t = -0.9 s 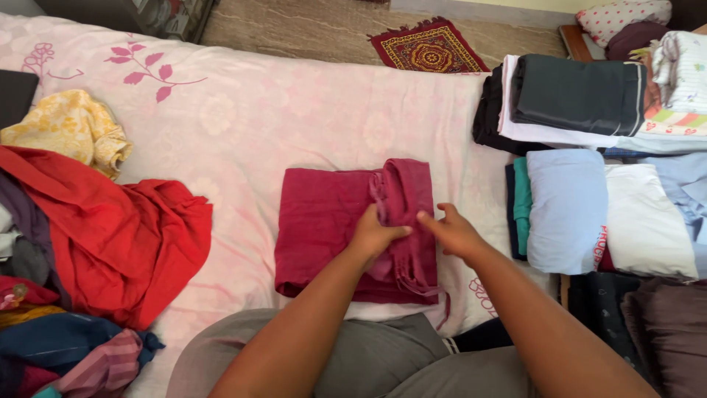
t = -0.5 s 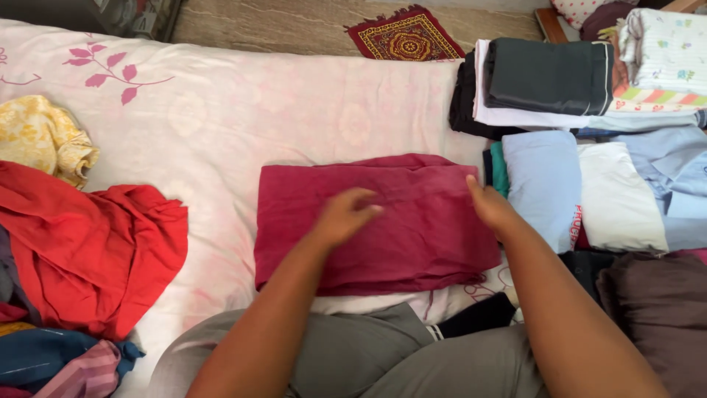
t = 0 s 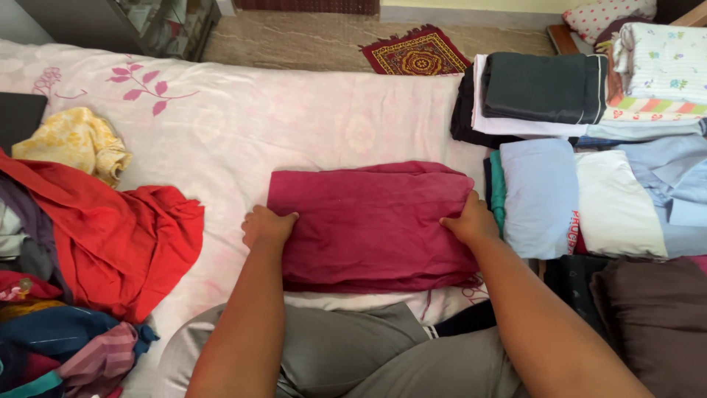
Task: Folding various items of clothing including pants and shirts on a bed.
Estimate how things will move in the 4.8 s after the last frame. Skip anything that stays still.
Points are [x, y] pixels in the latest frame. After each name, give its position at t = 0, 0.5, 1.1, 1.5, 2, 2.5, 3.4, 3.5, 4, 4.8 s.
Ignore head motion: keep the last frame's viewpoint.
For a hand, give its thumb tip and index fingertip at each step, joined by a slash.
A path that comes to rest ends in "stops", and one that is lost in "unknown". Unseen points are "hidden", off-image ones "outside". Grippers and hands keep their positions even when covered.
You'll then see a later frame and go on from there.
maroon drawstring pants: [373, 227] [367, 227] [400, 230] [418, 221] [414, 215] [415, 211] [373, 211] [375, 211] stops
left hand: [297, 215]/[263, 213] [273, 212]/[266, 214] [347, 187]/[345, 176] [470, 228]/[462, 215] [431, 272]/[421, 232] [436, 288]/[438, 237] [301, 210]/[325, 217] [311, 218]/[324, 224] [322, 224]/[319, 230] [328, 222]/[328, 233]
right hand: [440, 221]/[470, 190] [399, 233]/[412, 193] [411, 227]/[417, 201] [451, 194]/[445, 198] [450, 191]/[456, 191] [435, 199]/[438, 201] [364, 257]/[349, 223] [360, 268]/[351, 232] [379, 262]/[370, 232] [363, 260]/[362, 230]

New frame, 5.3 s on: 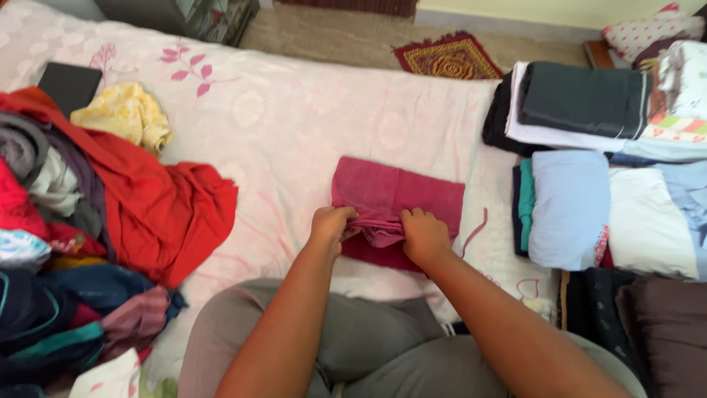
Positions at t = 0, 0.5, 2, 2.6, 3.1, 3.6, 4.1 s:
maroon drawstring pants: [395, 210] [392, 215] [367, 209] [360, 197] [353, 199] [349, 196] [360, 201]
left hand: [354, 209]/[354, 209] [348, 208]/[350, 201] [374, 215]/[379, 201] [351, 189]/[344, 192] [331, 188]/[334, 193] [376, 193]/[369, 164] [359, 183]/[348, 161]
right hand: [412, 238]/[407, 218] [425, 223]/[413, 196] [373, 211]/[384, 184] [322, 247]/[325, 225] [316, 226]/[332, 189] [302, 231]/[314, 195] [319, 270]/[310, 244]

